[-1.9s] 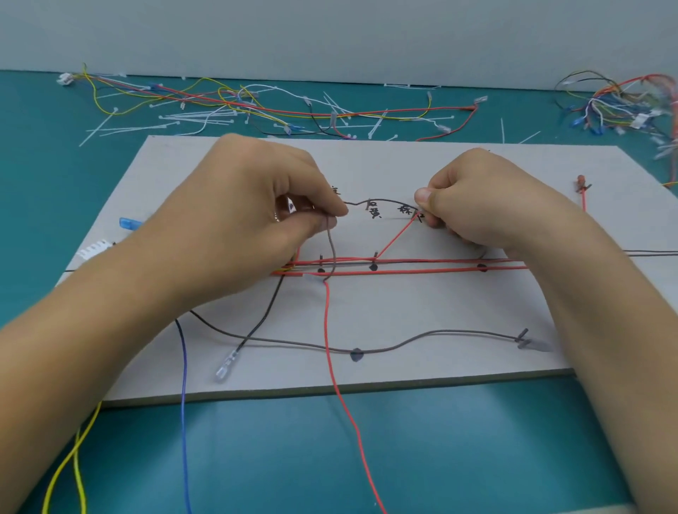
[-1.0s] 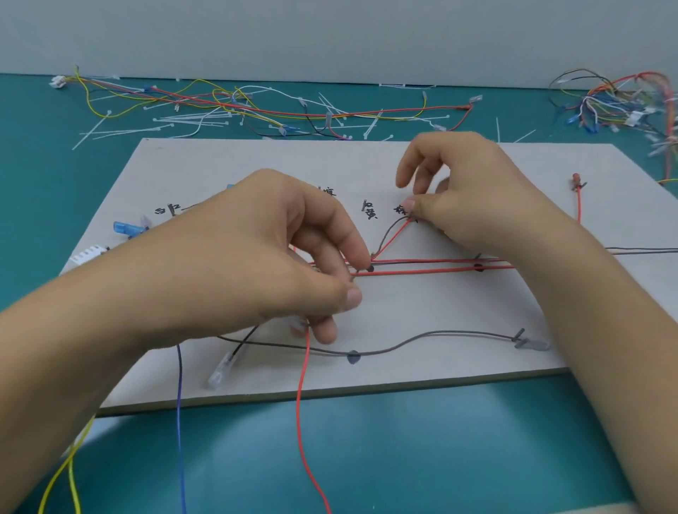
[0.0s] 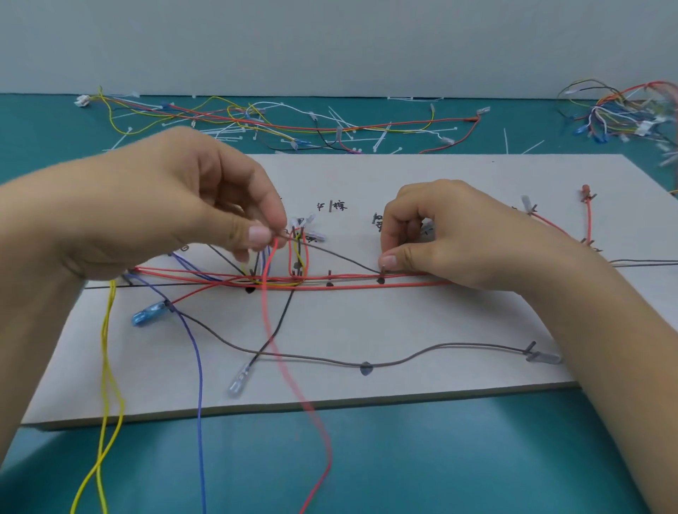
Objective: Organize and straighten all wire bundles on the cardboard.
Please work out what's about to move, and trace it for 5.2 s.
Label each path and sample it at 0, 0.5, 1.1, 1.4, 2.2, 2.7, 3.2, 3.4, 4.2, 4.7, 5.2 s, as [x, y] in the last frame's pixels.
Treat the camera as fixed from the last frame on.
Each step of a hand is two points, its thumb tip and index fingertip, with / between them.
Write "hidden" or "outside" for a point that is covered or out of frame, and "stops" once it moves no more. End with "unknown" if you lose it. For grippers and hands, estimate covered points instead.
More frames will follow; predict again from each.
red and brown joined wire: [266, 278] [301, 263] [317, 265] [316, 266] [376, 259] [372, 264] [322, 276] [318, 278] [333, 290] [406, 290] [399, 280]
left hand: [270, 254]/[277, 230] [292, 206]/[305, 192] [320, 195]/[333, 189] [319, 196]/[334, 193] [318, 192]/[332, 195] [318, 195]/[333, 198] [317, 196]/[333, 198] [318, 196]/[332, 199] [324, 211]/[334, 208] [325, 204]/[334, 202] [364, 240]/[367, 234]
right hand: [379, 261]/[390, 257] [377, 261]/[391, 256] [378, 262]/[392, 257] [377, 262]/[392, 257] [378, 262]/[394, 256] [380, 253]/[385, 240] [302, 277]/[301, 261] [290, 263]/[302, 268] [324, 288]/[313, 295] [381, 272]/[377, 247] [412, 285]/[401, 287]

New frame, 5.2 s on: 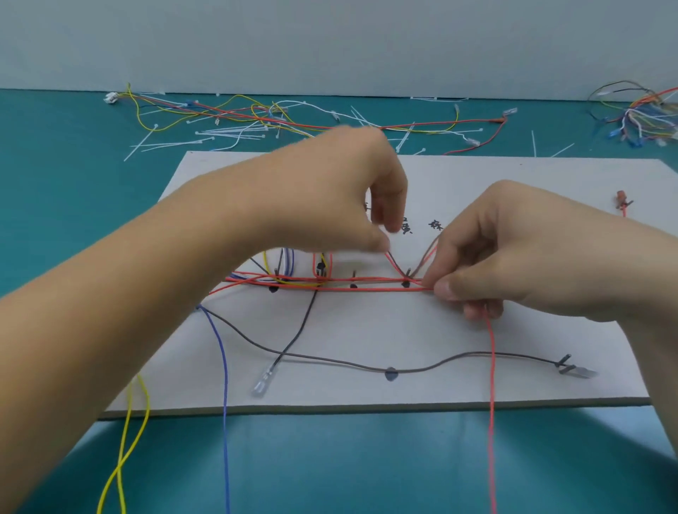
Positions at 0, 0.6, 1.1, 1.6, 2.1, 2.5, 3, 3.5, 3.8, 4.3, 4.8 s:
red and brown joined wire: [426, 284] [447, 280] [453, 275] [459, 271] [450, 267] [361, 267] [398, 271] [435, 270] [439, 268] [394, 262] [265, 252]
left hand: [390, 242]/[394, 236] [406, 267]/[405, 274] [406, 269]/[407, 273] [404, 269]/[407, 276] [390, 265]/[393, 274] [302, 261]/[301, 262] [336, 259]/[367, 266] [393, 264]/[407, 272] [389, 268]/[398, 274] [354, 259]/[365, 264] [432, 259]/[452, 259]
right hand: [439, 290]/[428, 291] [483, 287]/[483, 279] [495, 282]/[474, 260] [509, 273]/[476, 248] [497, 275]/[486, 250] [453, 268]/[453, 260] [448, 266]/[449, 268] [477, 260]/[466, 257] [490, 265]/[494, 263] [459, 265]/[478, 271] [469, 269]/[467, 259]

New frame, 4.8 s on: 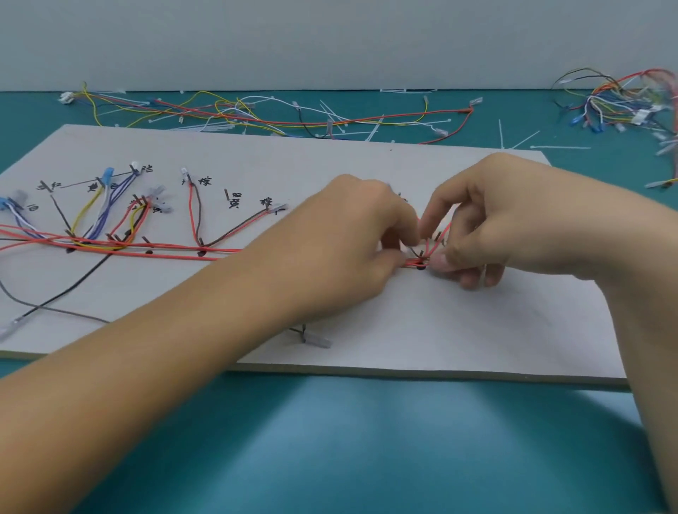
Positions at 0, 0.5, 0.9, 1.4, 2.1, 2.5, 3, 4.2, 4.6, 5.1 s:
red and brown joined wire: [228, 251] [260, 252] [257, 252] [258, 252] [376, 258] [285, 254] [283, 254] [379, 266] [407, 256] [425, 260]
left hand: [398, 251]/[418, 249] [415, 256]/[420, 259] [418, 256]/[419, 259] [415, 256]/[418, 262] [383, 223]/[390, 222] [252, 245]/[251, 230] [204, 233]/[202, 224] [318, 253]/[324, 258] [346, 241]/[352, 247] [375, 241]/[374, 230]
right hand: [436, 258]/[432, 249] [445, 234]/[448, 221] [454, 226]/[439, 225] [448, 239]/[435, 230] [441, 208]/[421, 216] [435, 225]/[420, 230] [429, 223]/[428, 231] [434, 265]/[418, 258] [455, 257]/[442, 246] [489, 264]/[466, 257]

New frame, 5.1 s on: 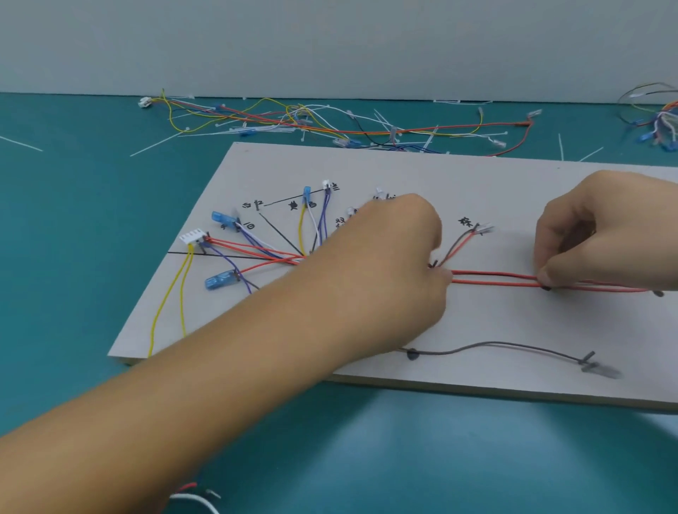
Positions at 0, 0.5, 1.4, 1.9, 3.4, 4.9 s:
red and brown joined wire: [489, 274] [409, 227] stops
blue, red and white joined wire: [191, 493] [191, 493] [322, 419] [482, 371] [449, 363] [420, 355]
left hand: [444, 252]/[440, 241] [245, 306]/[270, 285] [329, 410]/[321, 393] [419, 297]/[413, 302] [418, 289]/[418, 291] [315, 261]/[314, 252]
right hand: [562, 283]/[530, 274] [475, 242]/[477, 249] [430, 264]/[433, 274] [421, 232]/[415, 284] [413, 296]/[421, 284] [439, 265]/[430, 263]

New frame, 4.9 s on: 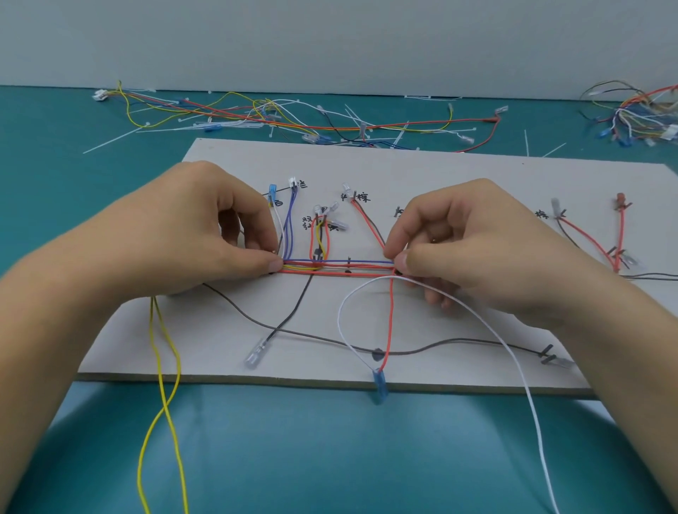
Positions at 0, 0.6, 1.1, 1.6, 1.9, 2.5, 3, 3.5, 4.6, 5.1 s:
blue, red and white joined wire: [386, 355] [384, 331] [386, 266] [367, 189] [345, 198] [273, 198] [264, 204] [263, 202] [245, 202] [271, 219]
left hand: [279, 263]/[276, 252] [270, 257]/[274, 255] [325, 267]/[323, 272] [323, 268]/[320, 219] [313, 240]/[305, 236] [219, 176]/[212, 193] [217, 185]/[198, 210] [219, 189]/[199, 218] [220, 212]/[227, 194] [269, 264]/[282, 258]
right hand: [405, 263]/[394, 261] [404, 234]/[392, 227] [406, 165]/[385, 160] [341, 149]/[353, 160] [330, 161]/[343, 171] [325, 176]/[337, 179] [305, 174]/[273, 177] [272, 203]/[266, 199] [255, 196]/[255, 199] [274, 201]/[259, 217]

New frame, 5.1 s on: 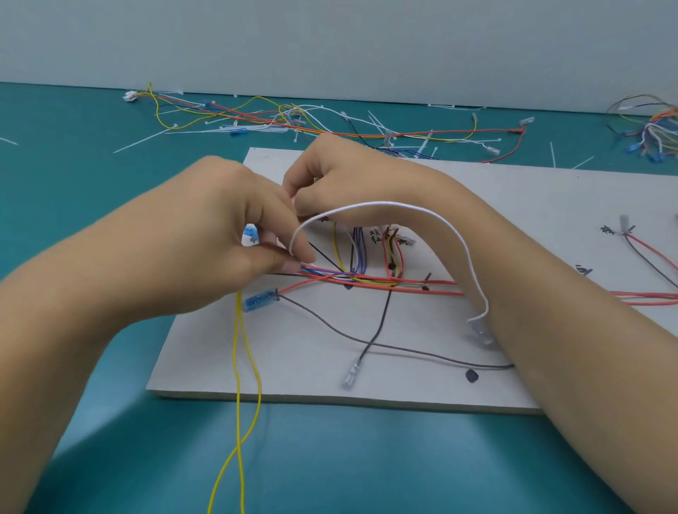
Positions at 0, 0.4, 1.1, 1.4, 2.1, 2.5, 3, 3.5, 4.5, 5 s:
blue, red and white joined wire: [302, 226] [335, 239] [374, 272] [383, 279] [397, 279] [376, 279] [345, 269] [342, 270] [381, 281] [309, 271]
left hand: [300, 271]/[314, 266] [330, 266]/[339, 266] [360, 273]/[354, 277] [364, 276]/[348, 276] [366, 278]/[345, 268] [342, 234]/[331, 227] [275, 203]/[281, 207] [279, 208]/[289, 215] [359, 266]/[355, 272] [270, 264]/[280, 256]
right hand: [302, 207]/[288, 223] [296, 186]/[301, 222] [411, 272]/[407, 278] [437, 282]/[413, 280] [463, 278]/[453, 274] [458, 287]/[452, 288] [456, 289]/[446, 290] [465, 282]/[457, 284] [478, 280]/[476, 276] [390, 269]/[414, 268]

